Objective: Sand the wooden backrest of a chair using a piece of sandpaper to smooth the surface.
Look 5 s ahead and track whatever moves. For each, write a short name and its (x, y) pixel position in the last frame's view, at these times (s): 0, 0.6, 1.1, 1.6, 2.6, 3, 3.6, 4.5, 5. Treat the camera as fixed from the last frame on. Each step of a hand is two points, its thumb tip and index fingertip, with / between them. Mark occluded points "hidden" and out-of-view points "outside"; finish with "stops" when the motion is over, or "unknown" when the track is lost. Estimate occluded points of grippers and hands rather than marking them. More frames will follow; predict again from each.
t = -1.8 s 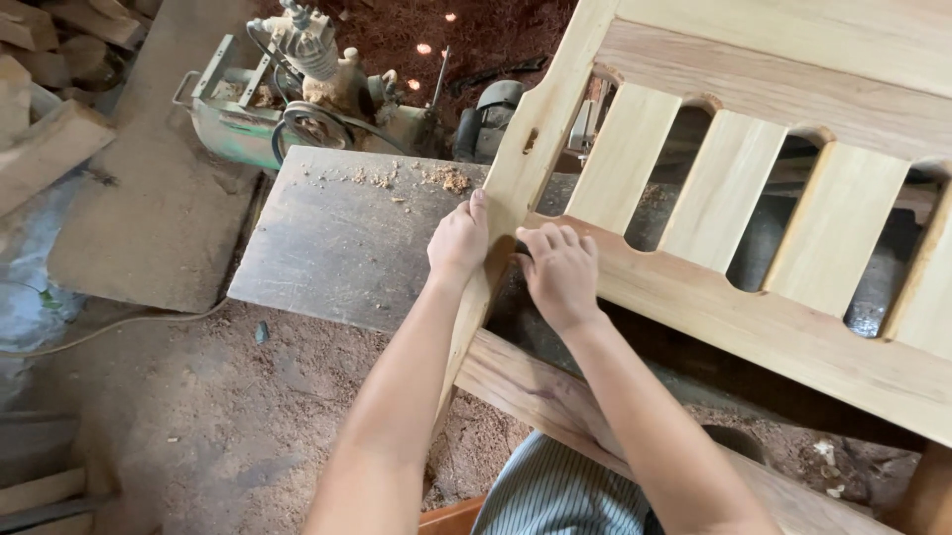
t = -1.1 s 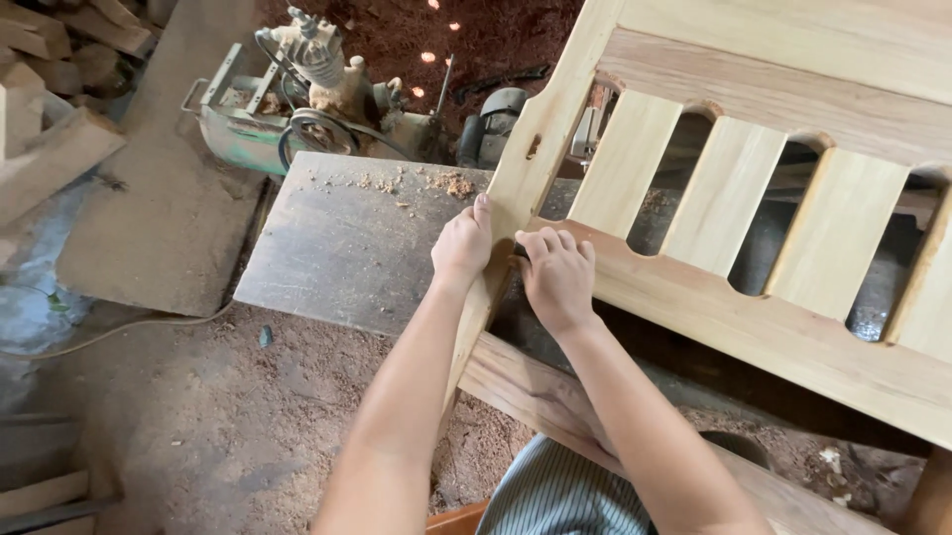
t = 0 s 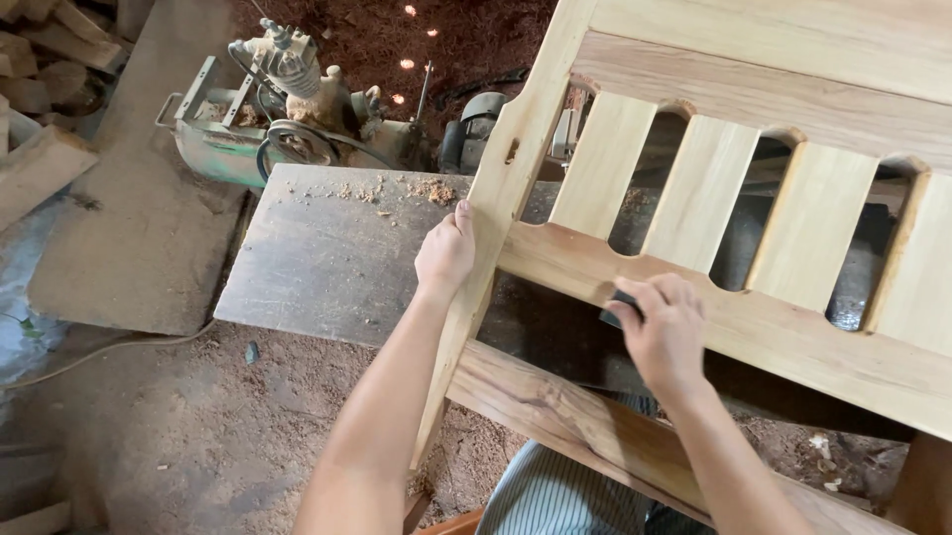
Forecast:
dark folded sandpaper: (619, 309) (603, 311) (538, 285) (613, 317) (718, 358) (579, 288) (605, 304) (703, 351) (763, 380)
right hand: (612, 304)/(624, 282) (593, 305)/(597, 282) (539, 274)/(535, 257) (608, 318)/(612, 293) (711, 364)/(722, 327) (573, 296)/(581, 258) (603, 304)/(616, 272) (536, 289)/(550, 257) (743, 381)/(762, 357)

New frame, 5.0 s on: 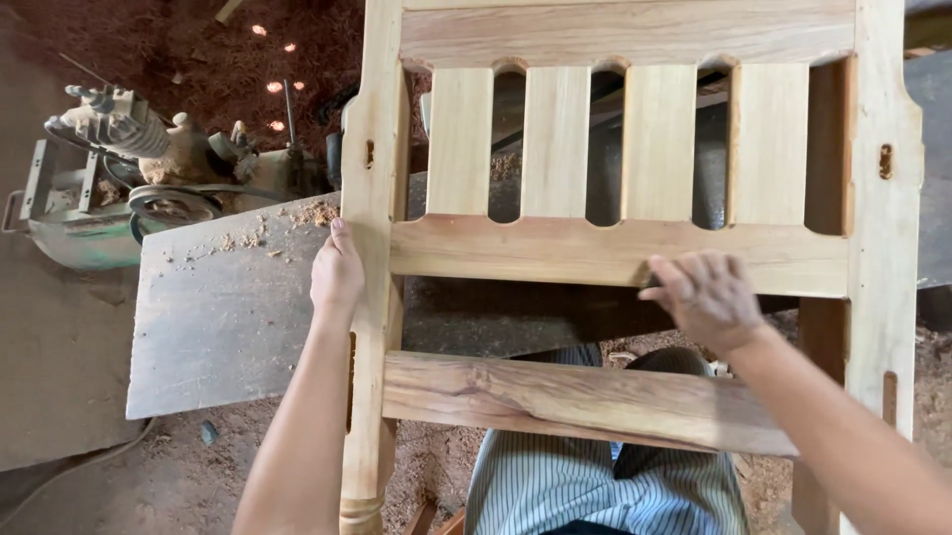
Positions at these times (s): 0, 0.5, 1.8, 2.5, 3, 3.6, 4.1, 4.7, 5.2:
dark folded sandpaper: (654, 282) (592, 271) hidden (839, 358) (832, 361) (772, 344) (623, 287) (591, 271) (481, 265)
left hand: (336, 219)/(344, 233) (332, 218)/(340, 232) (336, 225)/(343, 233) (686, 334)/(638, 253) (537, 326)/(504, 268) (623, 340)/(577, 276) (493, 315)/(461, 288) (618, 342)/(573, 287) (499, 273)/(468, 238)
right hand: (639, 289)/(648, 262) (590, 283)/(592, 252) (442, 277)/(447, 248) (835, 360)/(849, 352) (828, 340)/(849, 339) (732, 343)/(807, 331) (592, 303)/(631, 264) (596, 284)/(615, 279) (657, 253)/(671, 235)

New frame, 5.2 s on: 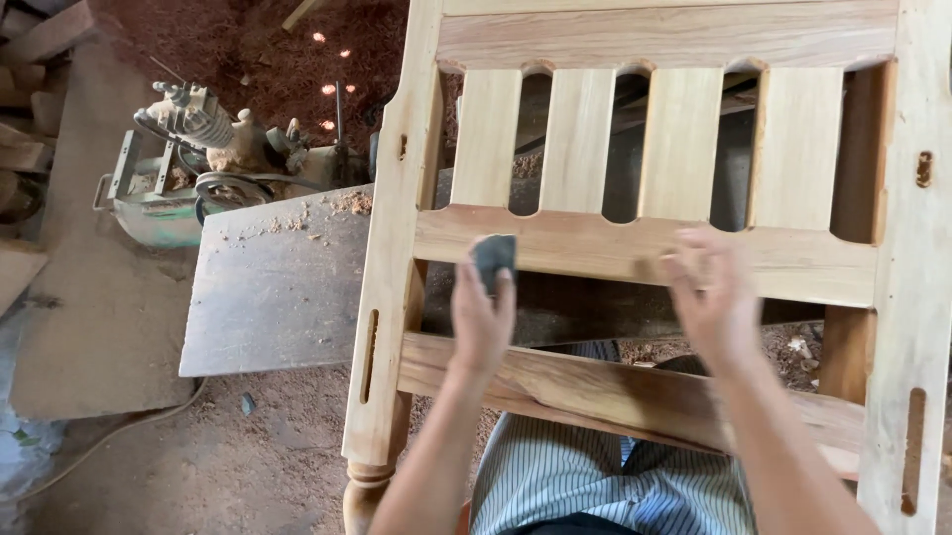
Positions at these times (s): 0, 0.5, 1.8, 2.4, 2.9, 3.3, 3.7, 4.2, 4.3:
dark folded sandpaper: (494, 260) (463, 249) (563, 275) (489, 268) (505, 271) (517, 273) (508, 273) (496, 272) (578, 277)
left hand: (511, 270)/(483, 234) (451, 255)/(451, 243) (574, 250)/(544, 244) (511, 250)/(483, 247) (659, 272)/(627, 259) (538, 256)/(507, 257) (693, 280)/(663, 269) (512, 249)/(485, 247) (583, 259)/(555, 257)
right hand: (670, 259)/(685, 242) (925, 281)/(904, 295) (898, 277)/(937, 275) (892, 271)/(938, 264) (884, 279)/(933, 278) (891, 264)/(939, 273) (887, 279)/(945, 282) (884, 281)/(927, 284) (884, 268)/(941, 278)

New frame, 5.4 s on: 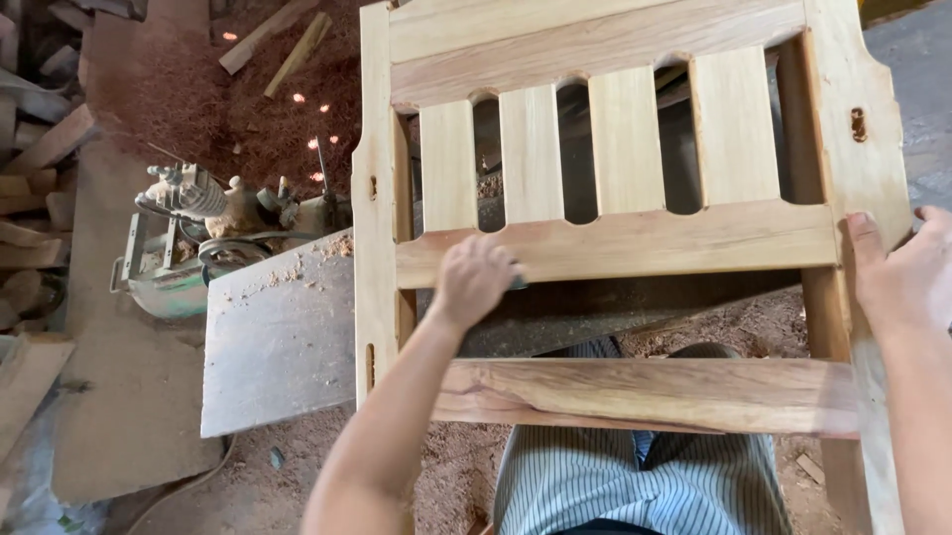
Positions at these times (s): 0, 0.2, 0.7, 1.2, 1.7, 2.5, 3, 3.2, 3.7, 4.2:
dark folded sandpaper: (516, 281) (458, 283) (645, 282) (463, 290) (564, 288) (608, 284) (644, 282) (659, 281) (652, 284) (583, 287)
left hand: (522, 264)/(499, 264) (467, 266)/(444, 265) (648, 269)/(619, 260) (475, 271)/(460, 272) (570, 276)/(547, 269) (614, 274)/(597, 261) (658, 266)/(634, 253) (663, 266)/(642, 254) (658, 269)/(638, 257) (592, 272)/(580, 268)
right hand: (861, 237)/(924, 225) (856, 225)/(909, 226) (870, 231)/(942, 223) (865, 229)/(904, 217) (863, 241)/(919, 223) (877, 229)/(940, 221) (873, 224)/(938, 222) (876, 218)/(942, 220) (878, 227)/(941, 226) (880, 223)/outside

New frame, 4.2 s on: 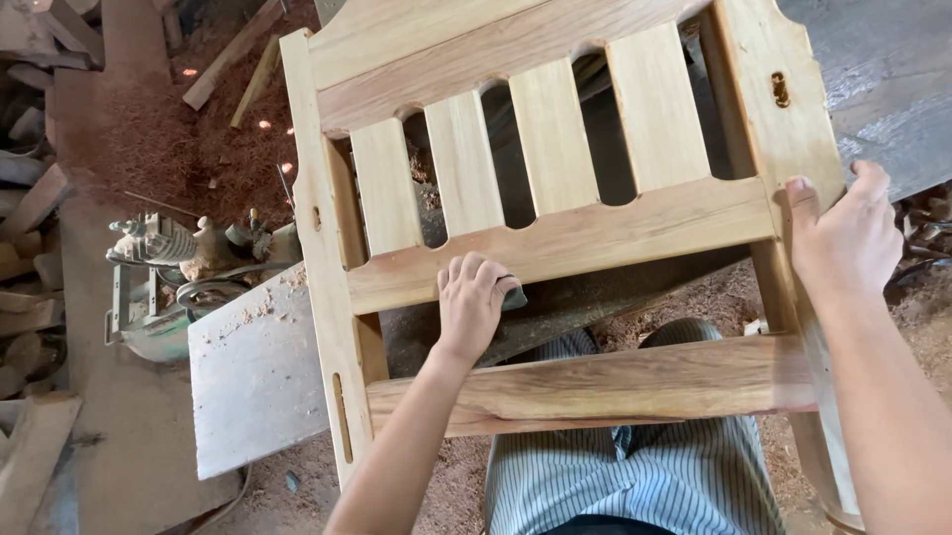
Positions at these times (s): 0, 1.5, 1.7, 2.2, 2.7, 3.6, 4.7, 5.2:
dark folded sandpaper: (513, 296) (583, 292) (570, 293) (686, 272) (743, 263) (670, 277) (747, 264) (431, 411)
left hand: (520, 280)/(508, 277) (586, 272)/(574, 265) (580, 279)/(565, 274) (693, 252)/(680, 251) (755, 242)/(736, 241) (683, 257)/(666, 256) (754, 243)/(733, 243) (416, 401)/(414, 402)
right hand: (795, 190)/(865, 176) (804, 180)/(866, 173) (803, 178)/(862, 170) (805, 180)/(859, 169) (810, 176)/(861, 170) (827, 176)/(860, 172) (816, 175)/(861, 170) (580, 269)/(602, 195)

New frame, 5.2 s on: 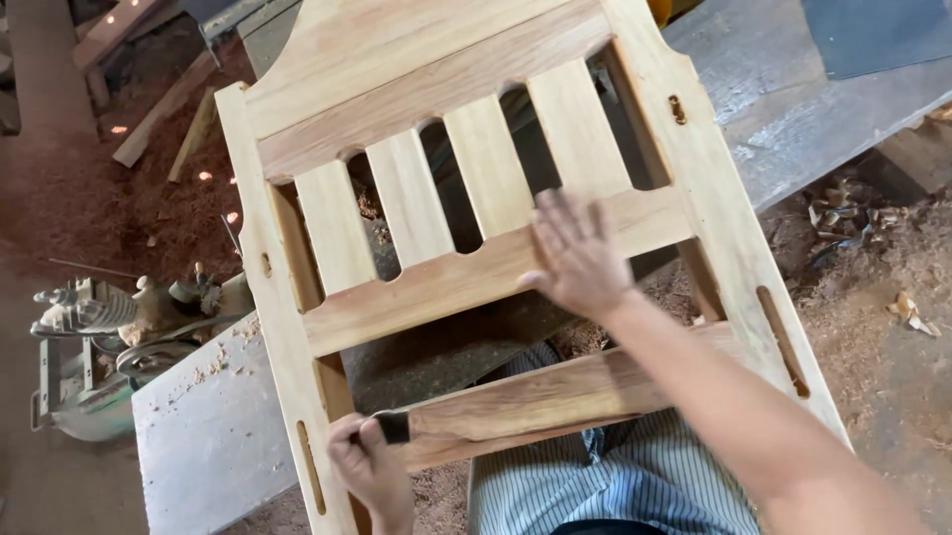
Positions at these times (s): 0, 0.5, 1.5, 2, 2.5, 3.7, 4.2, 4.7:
dark folded sandpaper: (390, 428) (417, 401) (851, 300) (855, 312) (847, 320) (630, 309) (617, 270) (371, 347)
left hand: (374, 419)/(372, 421) (389, 398)/(394, 399) (629, 288)/(657, 267) (564, 277)/(579, 238) (364, 334)/(304, 312) (300, 416)/(291, 394) (325, 426)/(309, 412) (322, 425)/(304, 416)
right hand: (518, 273)/(530, 203) (427, 357)/(418, 361) (834, 301)/(883, 286) (835, 312)/(887, 300) (830, 325)/(880, 305) (657, 288)/(634, 278) (610, 271)/(613, 259) (371, 346)/(374, 337)

